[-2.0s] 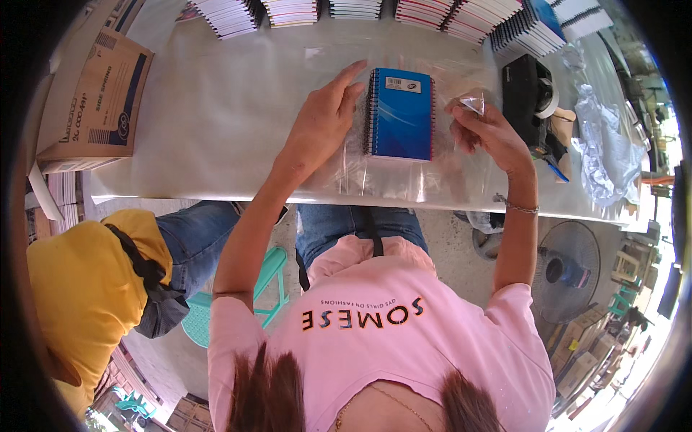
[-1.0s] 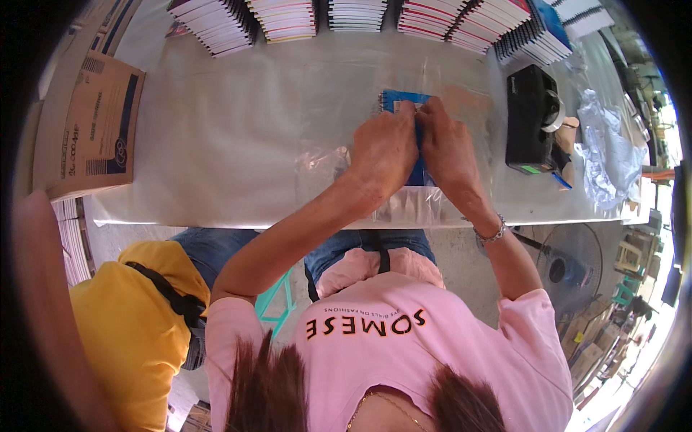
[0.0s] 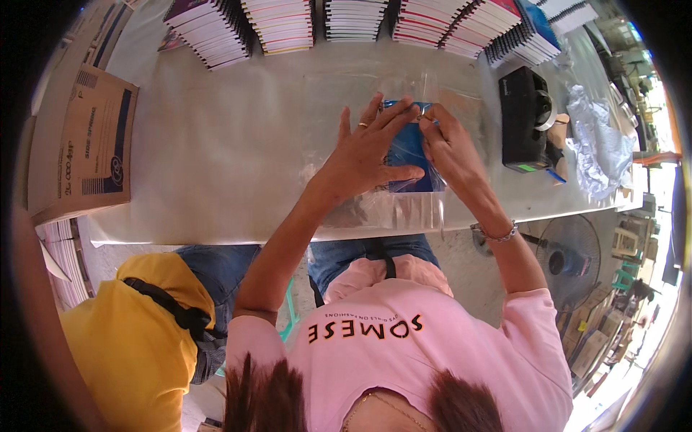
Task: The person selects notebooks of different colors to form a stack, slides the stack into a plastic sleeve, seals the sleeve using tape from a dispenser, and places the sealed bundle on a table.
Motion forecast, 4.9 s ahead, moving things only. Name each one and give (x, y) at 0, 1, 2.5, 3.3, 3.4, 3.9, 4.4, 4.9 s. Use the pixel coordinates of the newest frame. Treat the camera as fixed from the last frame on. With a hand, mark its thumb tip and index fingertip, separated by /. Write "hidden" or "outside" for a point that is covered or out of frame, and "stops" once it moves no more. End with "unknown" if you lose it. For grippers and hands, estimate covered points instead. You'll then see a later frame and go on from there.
stack of spiral notebooks: (407, 147) (407, 147) (407, 147) (414, 142) (414, 142) (445, 150) (454, 165) (454, 165)
clear plastic sleeve: (407, 151) (414, 149) (411, 148) (413, 142) (413, 143) (443, 145) (456, 164) (429, 154)
left hand: (415, 176)/(410, 113) (407, 155)/(402, 121) (404, 159)/(394, 120) (389, 131)/(368, 113) (396, 130)/(371, 111) (419, 185)/(382, 108) (424, 177)/(424, 174) (422, 187)/(374, 146)
right hand: (425, 122)/(423, 127) (428, 147)/(433, 109) (425, 138)/(431, 139) (425, 118)/(439, 105) (423, 124)/(435, 104) (444, 181)/(494, 104) (482, 169)/(494, 165) (447, 190)/(477, 139)

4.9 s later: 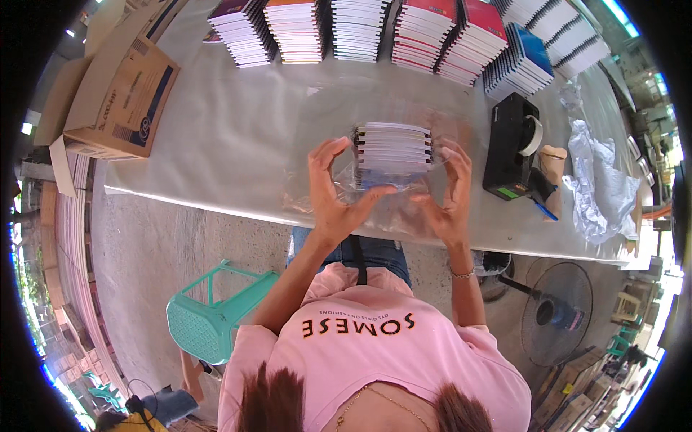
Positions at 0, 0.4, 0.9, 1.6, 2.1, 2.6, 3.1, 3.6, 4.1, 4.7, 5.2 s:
stack of spiral notebooks: (394, 153) (398, 151) (395, 151) (397, 154) (397, 151) (407, 150) (407, 150) (406, 148) (406, 146) (415, 155) (404, 141)
clear plastic sleeve: (394, 157) (399, 140) (396, 141) (397, 153) (398, 153) (412, 150) (413, 151) (410, 149) (410, 146) (416, 156) (408, 138)
strip of clear tape: hidden hidden hidden hidden hidden hidden (520, 211) (407, 186) (402, 182) hidden hidden
left hand: (387, 190)/(342, 141) (378, 176)/(386, 157) (381, 155)/(384, 127) (384, 141)/(396, 133) (383, 174)/(402, 162) (386, 174)/(403, 170) (389, 180)/(399, 177) (393, 186)/(389, 184) (389, 190)/(411, 157) (410, 179)/(431, 126) (370, 178)/(360, 124)
right hand: (410, 194)/(443, 148) (400, 182)/(408, 148) (407, 155)/(415, 134) (407, 172)/(402, 132) (407, 173)/(412, 142) (535, 178)/(528, 183) (526, 209)/(521, 210) (417, 174)/(414, 186) (410, 168)/(409, 181) (383, 199)/(376, 206) (405, 171)/(433, 119)

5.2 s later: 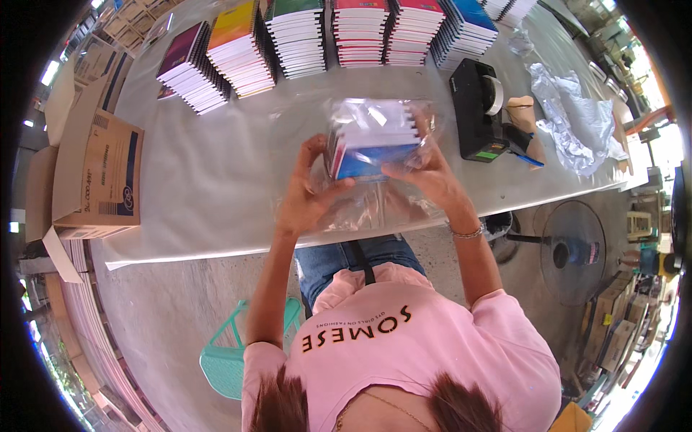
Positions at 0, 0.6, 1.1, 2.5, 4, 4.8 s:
stack of spiral notebooks: (373, 138) (362, 159) stops
clear plastic sleeve: (376, 134) (372, 156) (360, 154) (362, 152) (363, 146) (367, 142)
left hand: (353, 182)/(327, 134) (348, 177)/(346, 156) (349, 128)/(343, 127) (361, 182)/(309, 132) (354, 183)/(339, 157) (355, 151)/(353, 135)
right hand: (383, 167)/(394, 109) (427, 111)/(429, 95) (389, 114)/(380, 100) (383, 190)/(404, 109) (381, 195)/(388, 145) (375, 140)/(375, 103)

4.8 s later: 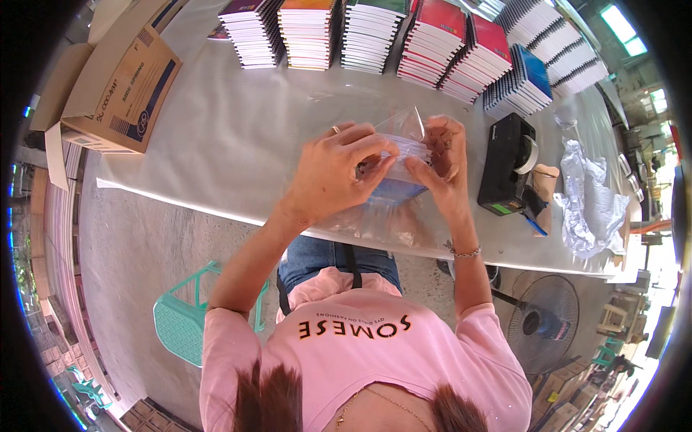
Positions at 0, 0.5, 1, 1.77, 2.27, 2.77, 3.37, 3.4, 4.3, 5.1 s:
stack of spiral notebooks: (399, 168) (391, 167) (394, 164) (405, 159) (402, 160) (405, 161) (403, 156) (402, 156) (409, 165) (185, 128)
clear plastic sleeve: (401, 157) (392, 160) (394, 162) (406, 157) (403, 158) (405, 159) (403, 154) (403, 154) (410, 163) (184, 129)
strip of clear tape: hidden hidden hidden hidden (527, 201) (499, 209) (402, 188) (402, 188) hidden hidden
left hand: (387, 161)/(392, 146) (386, 151)/(393, 138) (385, 170)/(394, 150) (388, 186)/(399, 182) (382, 190)/(399, 184) (385, 195)/(398, 193) (385, 192)/(392, 190) (385, 192)/(392, 189) (397, 185)/(409, 140) (182, 162)/(175, 141)
right hand: (409, 158)/(422, 123) (410, 154)/(402, 135) (399, 190)/(401, 154) (529, 194)/(521, 196) (530, 215)/(527, 217) (493, 220)/(487, 223) (412, 180)/(410, 198) (411, 180)/(410, 197) (432, 214)/(441, 218) (450, 229)/(456, 226)

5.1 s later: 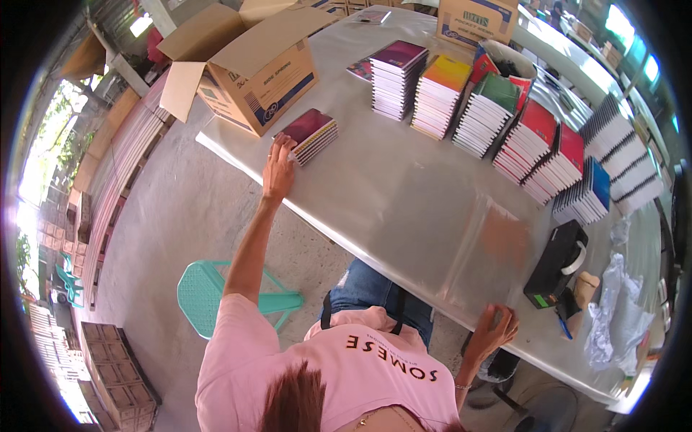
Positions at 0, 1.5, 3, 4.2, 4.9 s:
purple spiral notebook: (399, 54) (393, 56) (354, 144) (423, 181) hidden
yellow spiral notebook: (448, 72) (448, 72) (437, 72) (398, 150) (448, 120)
green spiral notebook: (498, 92) (498, 92) (498, 92) (485, 89) (426, 153)
left hand: (291, 161)/(294, 142) (322, 183)/(317, 168) (347, 138)/(360, 135) (387, 144)/(404, 136) (428, 140)/(437, 137)
right hand: (492, 308)/(498, 307) (400, 57)/(411, 49) (432, 71)/(428, 60) (476, 93)/(475, 87) (505, 111)/(511, 100)

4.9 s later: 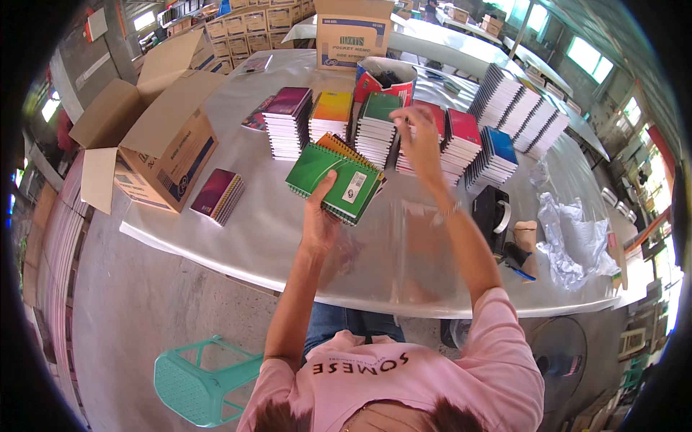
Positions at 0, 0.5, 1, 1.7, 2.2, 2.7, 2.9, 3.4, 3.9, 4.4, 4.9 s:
yellow spiral notebook: (344, 148) (351, 156) (419, 192) (410, 184) (397, 171) (396, 181) (396, 181) (397, 185) (397, 193) hidden hidden
green spiral notebook: (333, 183) (342, 189) (419, 215) (419, 206) (413, 200) (408, 203) (409, 204) (411, 209) hidden hidden hidden
red spiral notebook: (431, 116) (419, 108) (387, 214) (388, 205) (394, 228) (389, 230) (390, 232) (390, 239) hidden hidden hidden
pink spiral notebook: (464, 126) (464, 126) (464, 126) (453, 128) (374, 193) (369, 198) (370, 199) (372, 203) (353, 182) hidden hidden
blue spiral notebook: (501, 145) (501, 145) (501, 145) (501, 145) (501, 145) (501, 145) (497, 141) (504, 137) (377, 223) (383, 261) (387, 272)
left hand: (332, 171)/(339, 165) (340, 175)/(349, 171) (381, 193)/(391, 195) (372, 181)/(391, 185) (379, 191)/(382, 186) (371, 196)/(375, 190) (373, 197)/(377, 192) (373, 198)/(378, 194) (365, 206)/(373, 205) (389, 273)/(370, 215) (383, 276)/(364, 226)
right hand: (394, 121)/(397, 109) (427, 118)/(429, 105) (413, 136)/(410, 117) (479, 136)/(476, 127) (433, 181)/(434, 183) (494, 151)/(494, 151) (487, 146)/(498, 143) (513, 134)/(517, 124) (421, 216)/(429, 194) (388, 273)/(410, 235) (395, 283)/(408, 245)

